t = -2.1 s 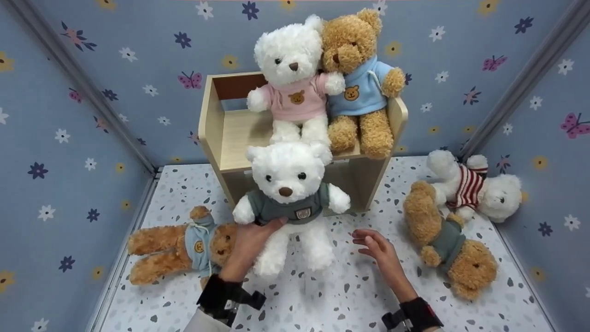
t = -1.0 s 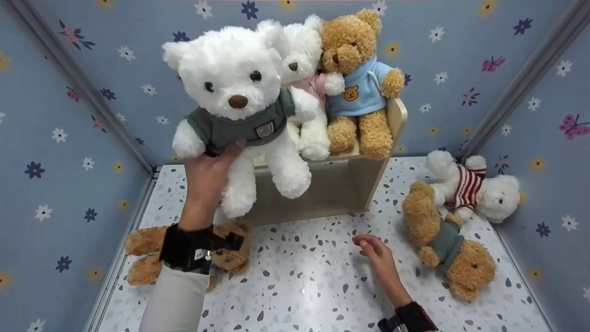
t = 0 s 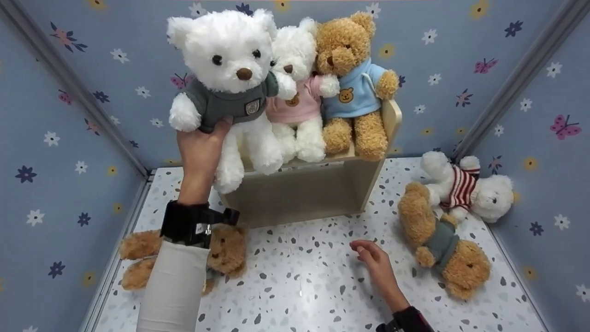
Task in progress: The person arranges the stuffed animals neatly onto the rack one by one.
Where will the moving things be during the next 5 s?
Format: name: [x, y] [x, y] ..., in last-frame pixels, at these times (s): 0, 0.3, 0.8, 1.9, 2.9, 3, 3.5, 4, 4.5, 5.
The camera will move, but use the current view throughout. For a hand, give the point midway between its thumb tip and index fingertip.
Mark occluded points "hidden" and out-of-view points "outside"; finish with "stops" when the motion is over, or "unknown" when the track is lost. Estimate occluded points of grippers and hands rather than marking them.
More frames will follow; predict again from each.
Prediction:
left hand: [213, 106] [220, 103] [220, 105] [221, 112] [249, 122] [250, 124] [250, 158] [237, 196] [224, 217] [216, 232]

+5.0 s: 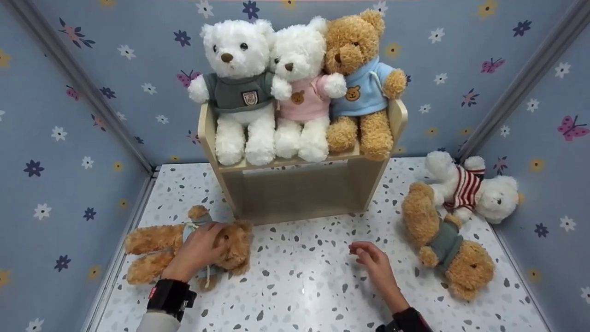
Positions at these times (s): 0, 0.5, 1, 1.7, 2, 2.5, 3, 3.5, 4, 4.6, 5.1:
small brown teddy bear in light blue hoodie: [192, 246] [194, 247] [195, 251] [241, 255] [256, 250] [281, 246] [296, 244] [297, 243] [305, 240] [302, 240] [298, 238]
left hand: [221, 229] [224, 237] [220, 236] [250, 226] [259, 224] [278, 217] [286, 213] [287, 213] [274, 219] [281, 225] [278, 223]
right hand: [348, 242] [349, 242] [349, 242] [348, 241] [343, 240] [316, 235] [308, 231] [308, 234] [321, 232] [315, 225] [308, 224]

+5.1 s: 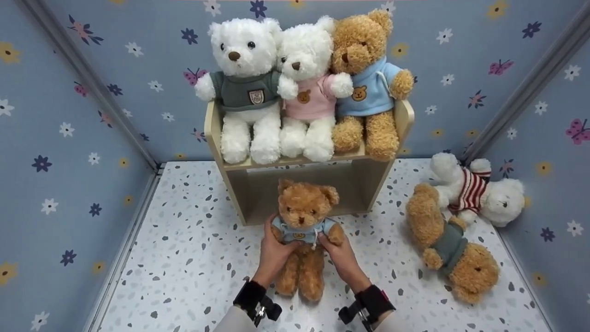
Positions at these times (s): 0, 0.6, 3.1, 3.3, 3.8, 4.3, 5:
small brown teddy bear in light blue hoodie: [302, 237] [289, 211] [273, 189] [273, 189] [272, 189] [272, 190] hidden
left hand: [282, 222] [267, 200] [251, 187] [254, 192] [271, 198] [278, 210] unknown
right hand: [312, 224] [310, 224] [320, 234] [323, 234] [326, 236] stops

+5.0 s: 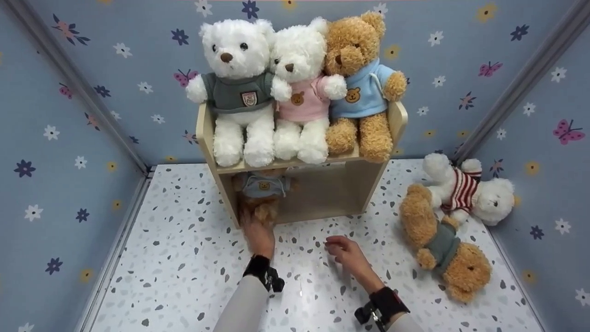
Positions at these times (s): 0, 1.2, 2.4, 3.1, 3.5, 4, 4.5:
brown teddy bear in green shirt: [441, 243] [441, 243] [436, 245] [393, 245] [378, 242] [368, 244] [366, 244]
right hand: [322, 239] [402, 207] [403, 223] [365, 243] [348, 251] [337, 263] [340, 259]

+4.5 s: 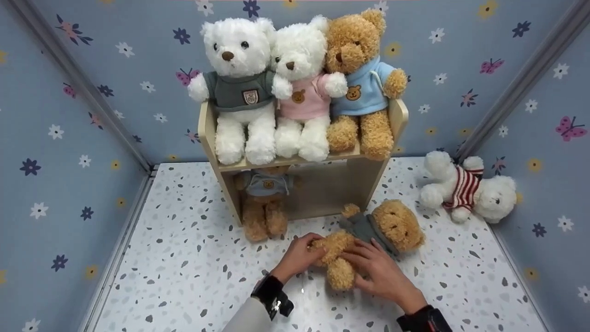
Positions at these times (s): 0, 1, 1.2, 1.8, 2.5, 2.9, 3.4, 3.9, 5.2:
brown teddy bear in green shirt: [367, 241] [362, 246] [359, 246] [351, 243] [333, 234] [327, 226] [319, 207] [312, 192] [300, 188]
left hand: [320, 239] [313, 251] [313, 254] [314, 254] [314, 228] [319, 221] [306, 199] [294, 184] [293, 213]
right hand: [342, 257] [380, 242] [373, 237] [363, 230] [342, 216] [335, 207] [340, 202] [334, 213] [316, 214]

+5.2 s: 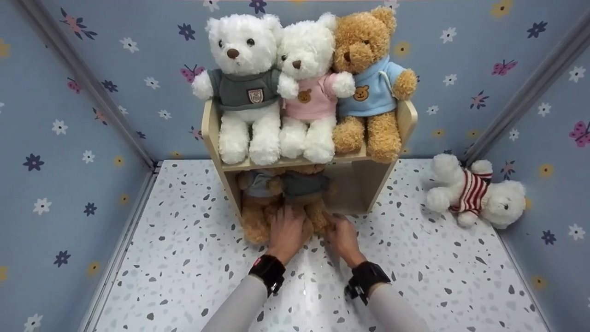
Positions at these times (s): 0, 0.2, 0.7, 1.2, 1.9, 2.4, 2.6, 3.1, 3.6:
left hand: [296, 214] [292, 220] [273, 212] [247, 217] [251, 219] [257, 217] stops
right hand: [319, 215] [317, 213] [316, 215] [316, 211] [317, 208] [353, 210] [378, 207] [428, 203] [439, 200]

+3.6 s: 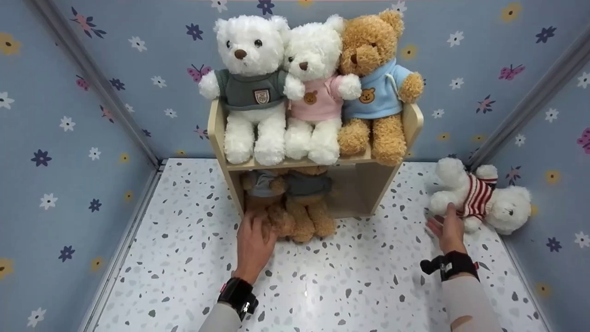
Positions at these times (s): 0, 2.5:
white teddy bear in red striped sweater: [477, 196] [439, 221]
right hand: [443, 204] [443, 222]

